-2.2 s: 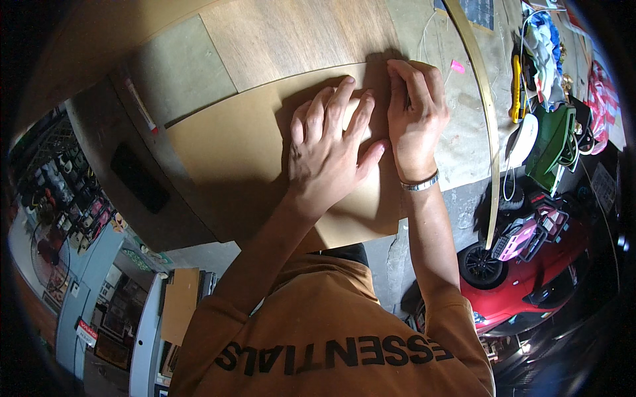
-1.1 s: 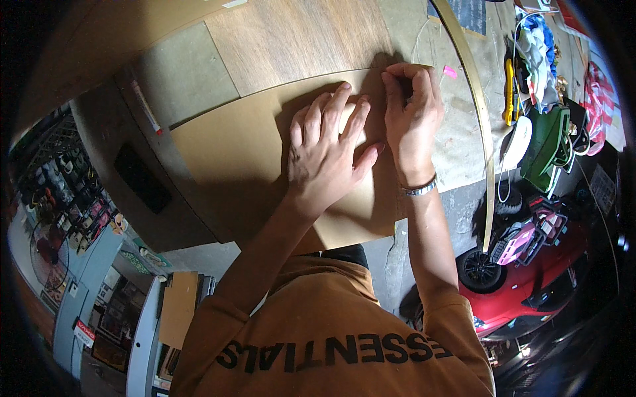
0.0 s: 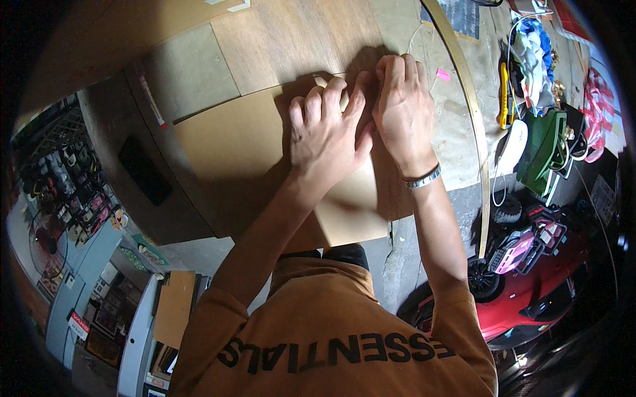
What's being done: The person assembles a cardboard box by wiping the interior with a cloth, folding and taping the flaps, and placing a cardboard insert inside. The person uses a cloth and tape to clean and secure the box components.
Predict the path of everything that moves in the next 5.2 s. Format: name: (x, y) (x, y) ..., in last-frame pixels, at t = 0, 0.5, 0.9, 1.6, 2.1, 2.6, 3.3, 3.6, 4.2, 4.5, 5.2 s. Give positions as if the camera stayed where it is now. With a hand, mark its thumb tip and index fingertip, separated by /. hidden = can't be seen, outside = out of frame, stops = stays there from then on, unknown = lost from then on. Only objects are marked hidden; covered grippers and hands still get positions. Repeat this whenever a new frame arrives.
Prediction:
long brass-colored metal ruler: (474, 101) (474, 101) (474, 101) (474, 101) (474, 101) (474, 101) (474, 101) (474, 101) (474, 101) (474, 101) (435, 80)
thin brown paper strip: hidden (374, 76) (374, 81) (376, 119) (369, 171) (481, 146) hidden hidden hidden hidden hidden
left hand: (366, 127)/(359, 79) (371, 126)/(361, 77) (353, 118)/(364, 74) (350, 114)/(365, 71) (345, 108)/(363, 68) (345, 105)/(355, 69) (364, 44)/(344, 9) outside outside outside outside
right hand: (381, 77)/(384, 68) (378, 80)/(380, 70) (376, 80)/(376, 72) (384, 136)/(383, 133) (373, 207)/(368, 196) (493, 147)/(496, 139) (478, 194)/(490, 192) (474, 197)/(482, 191) (498, 157)/(510, 147) (505, 150)/(513, 140) (454, 203)/(463, 207)

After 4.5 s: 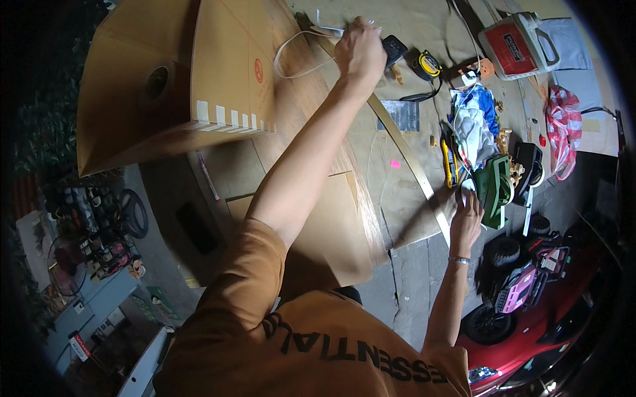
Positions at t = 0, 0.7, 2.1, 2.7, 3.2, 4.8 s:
long brass-colored metal ruler: (410, 161) (399, 163) (348, 170) (340, 192) (338, 196) (337, 203)
black power bank: (391, 51) (380, 58) (409, 46) hidden hidden hidden
left hand: (375, 34)/(368, 31) (373, 79)/(348, 59) (435, 78)/(428, 59) (351, 235)/(336, 182) (350, 232)/(339, 182) (348, 225)/(341, 185)
right hand: (462, 202)/(469, 192) (433, 253)/(441, 255) (366, 303)/(374, 312) (356, 286)/(366, 294) (364, 277)/(363, 279) (373, 273)/(377, 271)

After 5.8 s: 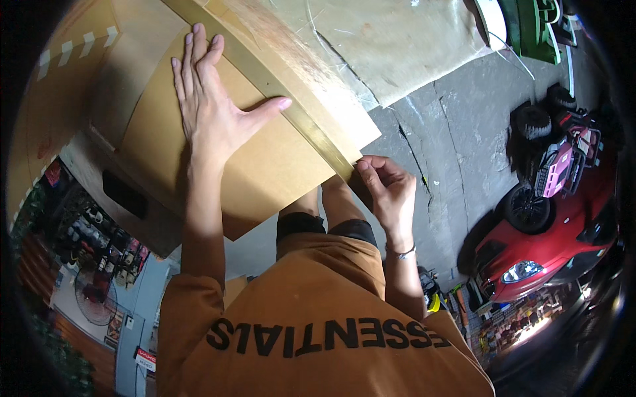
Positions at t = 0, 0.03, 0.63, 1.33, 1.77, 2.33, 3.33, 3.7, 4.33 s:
left hand: (281, 96)/(222, 33) (280, 96)/(222, 33) (280, 90)/(226, 30) (325, 135)/(326, 124) (347, 147)/(340, 144) stops
right hand: (363, 163)/(361, 161) (361, 165)/(358, 163) (365, 151)/(358, 149) (346, 181)/(348, 175) (337, 183)/(342, 178) stops

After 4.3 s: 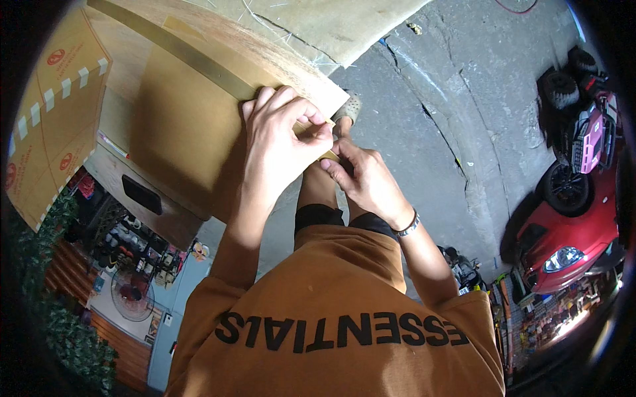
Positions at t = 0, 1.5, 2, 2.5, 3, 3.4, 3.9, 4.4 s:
long brass-colored metal ruler: (241, 90) (253, 93) (263, 95) stops
left hand: (324, 125)/(312, 122) (296, 117)/(218, 57) stops
right hand: (324, 164)/(332, 158) (355, 134)/(338, 122) (358, 108)/(339, 96) (360, 128)/(344, 117) (354, 116)/(335, 107) (357, 117)/(343, 112) (358, 122)/(338, 111) (351, 115)/(337, 106)

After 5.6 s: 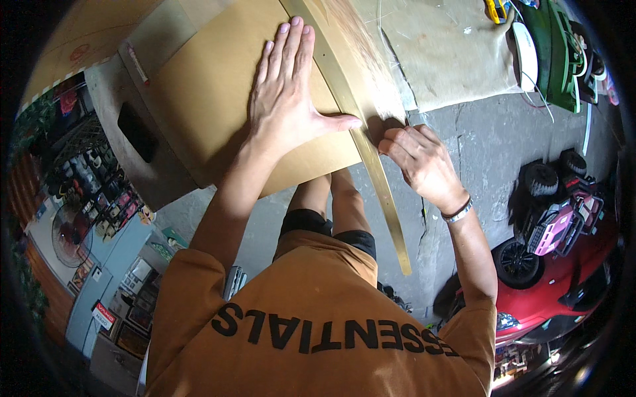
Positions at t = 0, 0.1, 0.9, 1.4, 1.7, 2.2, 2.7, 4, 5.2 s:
long brass-colored metal ruler: (331, 71) (332, 72) (321, 54) (316, 43) (308, 29) (307, 25) (313, 30) (320, 38) hidden
curled brown paper strip: (378, 146) (379, 146) (376, 137) (345, 94) (294, 30) outside outside outside outside
left hand: (358, 123)/(306, 26) (359, 123)/(307, 25) (357, 121)/(310, 31) (339, 94)/(311, 38) (330, 88)/(317, 40) (311, 107)/(304, 55) (370, 128)/(317, 44) (373, 123)/(319, 43) unknown
right hand: (394, 161)/(386, 146) (394, 161)/(387, 147) (380, 143)/(385, 150) (337, 125)/(338, 140) (283, 81)/(282, 99) (136, 29)/(137, 32) outside (341, 33)/(322, 4) (341, 6)/outside

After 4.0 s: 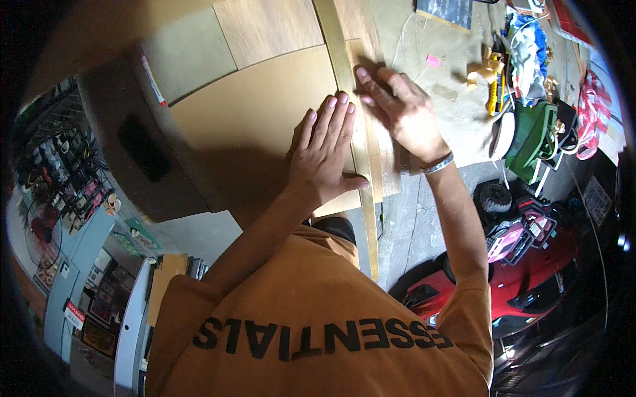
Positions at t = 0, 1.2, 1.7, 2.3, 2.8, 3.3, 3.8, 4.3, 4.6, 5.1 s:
flat brown cardboard sheet: (278, 134) (278, 134) (278, 134) (278, 134) (278, 134) (274, 137) (267, 129) (282, 115) (291, 125) (291, 125)
long brass-colored metal ruler: (349, 99) hidden hidden (350, 113) (345, 97) (340, 52) (386, 68) (349, 71) (349, 78) (355, 96)
thin brown paper strip: hidden (376, 80) (400, 163) (505, 82) hidden hidden hidden hidden hidden hidden
right hand: (367, 100)/(362, 73) (377, 78)/(380, 72) (421, 185)/(421, 179) (500, 74)/(504, 79) (511, 120)/(512, 131) (366, 217)/(375, 225) (390, 233)/(398, 247) (368, 213)/(375, 220) (365, 208)/(375, 218) (363, 212)/(377, 225)

